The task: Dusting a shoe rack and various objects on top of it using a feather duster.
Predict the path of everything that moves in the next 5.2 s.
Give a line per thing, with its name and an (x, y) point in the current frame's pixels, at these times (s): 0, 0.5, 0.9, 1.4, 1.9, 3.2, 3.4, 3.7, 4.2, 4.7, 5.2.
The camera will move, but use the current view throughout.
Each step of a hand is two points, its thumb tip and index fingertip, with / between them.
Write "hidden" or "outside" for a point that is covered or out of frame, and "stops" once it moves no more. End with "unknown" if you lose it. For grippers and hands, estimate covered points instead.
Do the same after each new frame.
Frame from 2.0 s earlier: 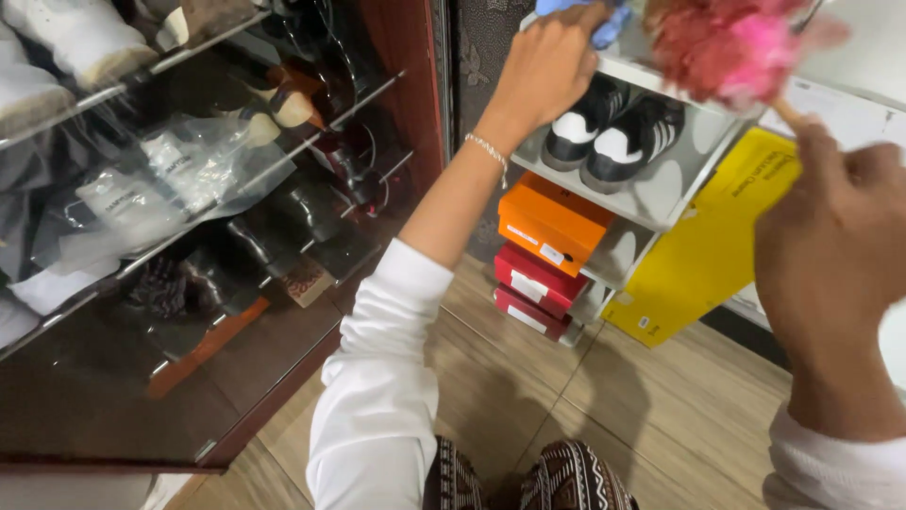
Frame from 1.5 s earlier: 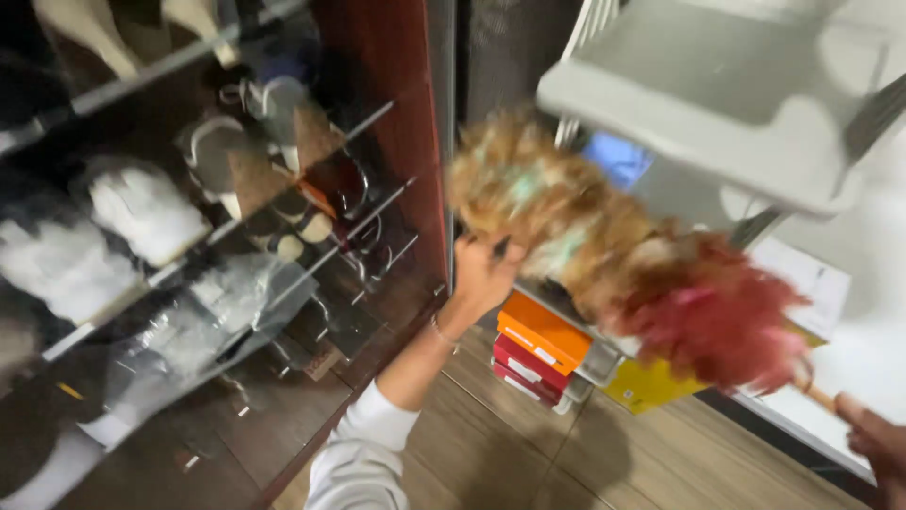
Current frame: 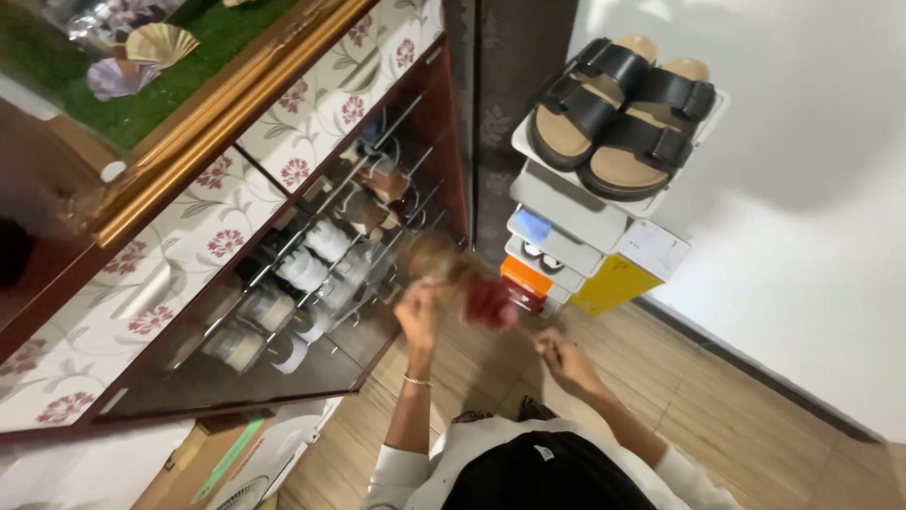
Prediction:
brown and pink feather duster: (471, 292) (602, 159) (658, 119) (725, 137) (718, 222) (621, 289) (718, 248) (528, 38) (301, 269) (299, 299) (299, 298)
left hand: (430, 285)/(439, 284) (452, 263)/(466, 261) (440, 271)/(454, 269) (619, 221)/(617, 189) (645, 214)/(643, 176) (605, 220)/(607, 187) (499, 237)/(493, 210) (324, 260)/(312, 239) (133, 367)/(120, 354) (126, 379)/(118, 368) (64, 397)/(54, 382)
right hand: (550, 341)/(546, 334) (680, 269)/(675, 256) (683, 262)/(681, 247) (714, 252)/(716, 241) (663, 273)/(667, 271) (608, 300)/(596, 309) (641, 299)/(642, 295) (574, 174)/(575, 158) (418, 290)/(419, 281) (415, 298)/(412, 284) (406, 310)/(400, 297)

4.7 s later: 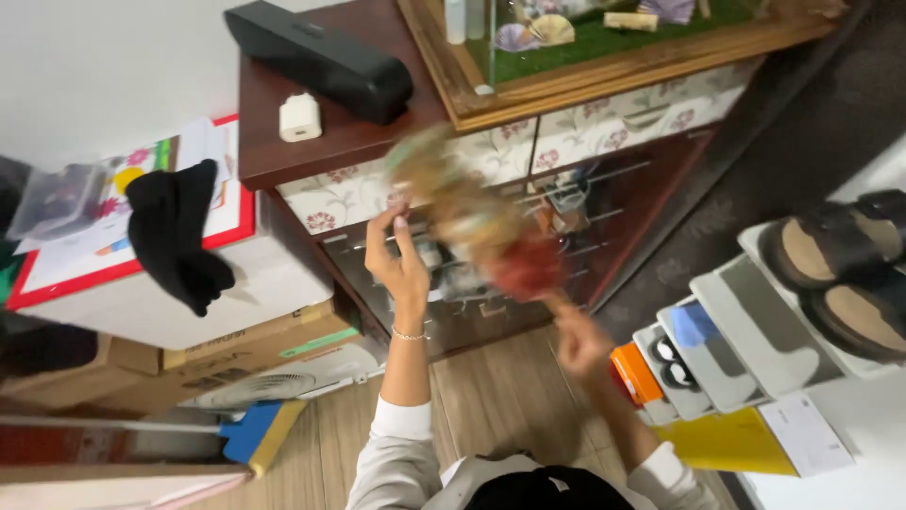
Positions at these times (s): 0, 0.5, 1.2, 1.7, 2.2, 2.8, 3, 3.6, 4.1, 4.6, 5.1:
brown and pink feather duster: (498, 241) (494, 240) (688, 189) (590, 150) (675, 9) outside outside (552, 151) (568, 195) (562, 205) (612, 189)
left hand: (400, 217)/(399, 207) (383, 203)/(384, 190) (484, 103)/(478, 82) (480, 99)/(479, 83) (479, 98)/(478, 81) (485, 95)/(484, 79) (480, 95)/(479, 79) (477, 102)/(474, 90) stops
right hand: (589, 298)/(594, 286) (567, 304)/(571, 290) (626, 285)/(634, 277) (625, 258)/(630, 245) (666, 131)/(665, 126) (648, 83)/(646, 74) (684, 97)/(684, 90) (609, 243)/(613, 230) (595, 287)/(596, 276) (574, 292)/(578, 280) (594, 281)/(589, 276)

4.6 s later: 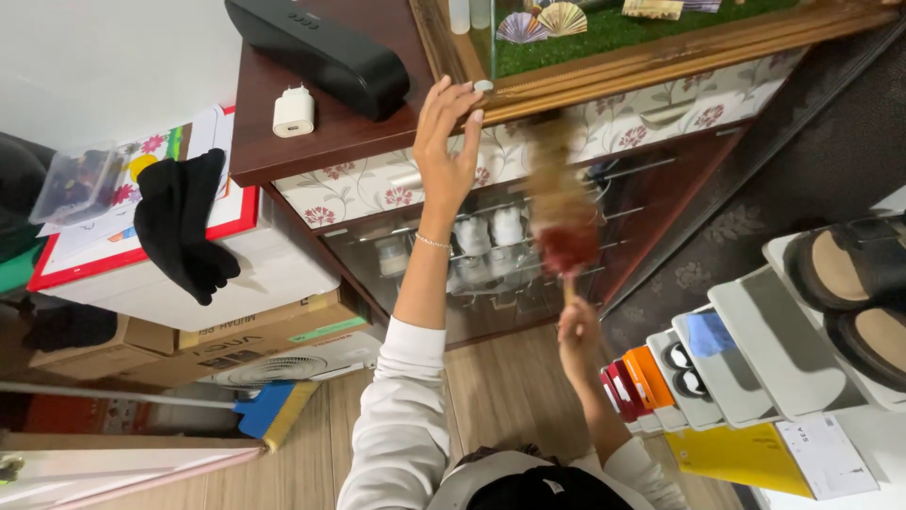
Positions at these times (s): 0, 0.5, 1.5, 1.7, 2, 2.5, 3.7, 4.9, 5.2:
brown and pink feather duster: (563, 220) (616, 207) (539, 229) (641, 205) (650, 204) (634, 201) (731, 170) (588, 209) (538, 229)
right hand: (570, 310)/(575, 297) (592, 300)/(588, 294) (587, 319)/(590, 309) (604, 315)/(606, 308) (613, 310)/(612, 307) (612, 309)/(614, 296) (721, 276)/(725, 268) (609, 313)/(609, 303) (594, 321)/(597, 316)

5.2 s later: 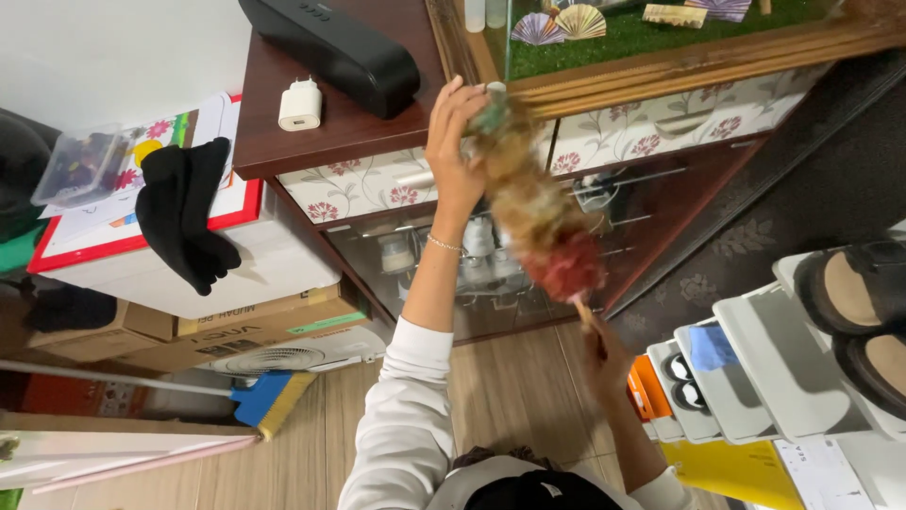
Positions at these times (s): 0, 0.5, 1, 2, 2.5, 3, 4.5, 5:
brown and pink feather duster: (545, 231) (534, 247) (512, 254) (474, 235) (439, 216) (409, 216) (409, 252) (478, 262)
left hand: (485, 126)/(486, 102) (489, 114)/(488, 98) (488, 114)/(487, 99) (484, 111)/(482, 92) (347, 234)/(325, 213) (316, 294)/(300, 277) (316, 304)/(304, 292) (324, 304)/(314, 290)
right hand: (597, 327)/(601, 322) (583, 320)/(585, 312) (570, 316)/(569, 302) (566, 271)/(558, 256) (535, 247)/(523, 234) (516, 212)/(492, 210) (505, 230)/(485, 235) (541, 221)/(522, 224)

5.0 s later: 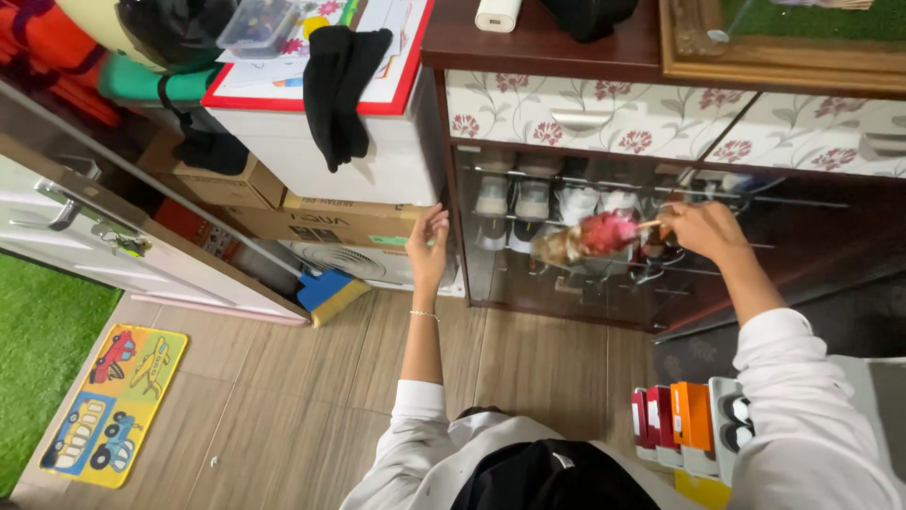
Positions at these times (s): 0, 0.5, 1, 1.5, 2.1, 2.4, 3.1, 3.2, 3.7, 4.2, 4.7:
brown and pink feather duster: (592, 238) (589, 175) (668, 147) (660, 208) (752, 213) (671, 261) (883, 206) (896, 197) (828, 170) (710, 198) (691, 191)
left hand: (442, 222)/(438, 206) (440, 227)/(435, 211) (457, 221)/(452, 205) (483, 222)/(480, 205) (600, 170)/(610, 129) (598, 162)/(611, 115) (596, 152)/(616, 108) stops
right hand: (679, 219)/(656, 216) (706, 194)/(692, 187) (749, 200)/(738, 191) (750, 251)/(746, 243) (653, 247)/(641, 244) (631, 232)/(630, 240) (767, 222)/(754, 221) (770, 213)/(762, 213) (702, 228)/(688, 231) (644, 260)/(631, 266) (635, 256)/(633, 248)

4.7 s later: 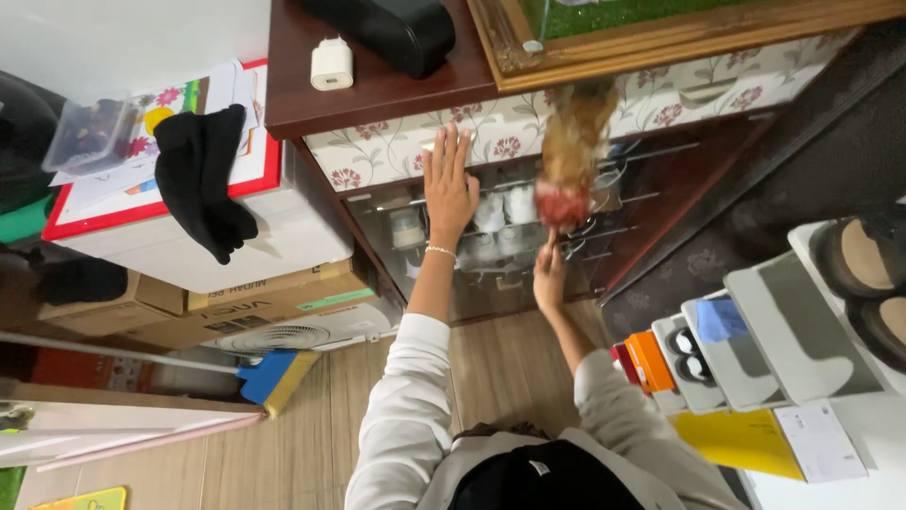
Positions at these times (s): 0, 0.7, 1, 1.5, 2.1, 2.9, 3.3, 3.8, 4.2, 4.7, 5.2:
brown and pink feather duster: (569, 176) (609, 180) (650, 161) (533, 185) (690, 179) (513, 218) (565, 174) (387, 196) (524, 231) (433, 240) (392, 249)
left hand: (465, 177)/(465, 131) (466, 176)/(465, 132) (467, 175)/(467, 131) (466, 178)/(460, 138) (469, 174)/(465, 131) (465, 171)/(460, 136) (469, 226)/(467, 186) (402, 315)/(393, 288) (355, 361)/(345, 337) (378, 347)/(371, 322) (364, 386)/(356, 369)
right hand: (544, 249)/(541, 242) (574, 264)/(569, 258) (600, 241)/(592, 241) (581, 253)/(575, 244) (685, 249)/(680, 247) (557, 273)/(556, 273) (596, 241)/(594, 243) (490, 214)/(487, 210) (603, 220)/(603, 218) (521, 215)/(526, 219) (472, 239)/(478, 238)

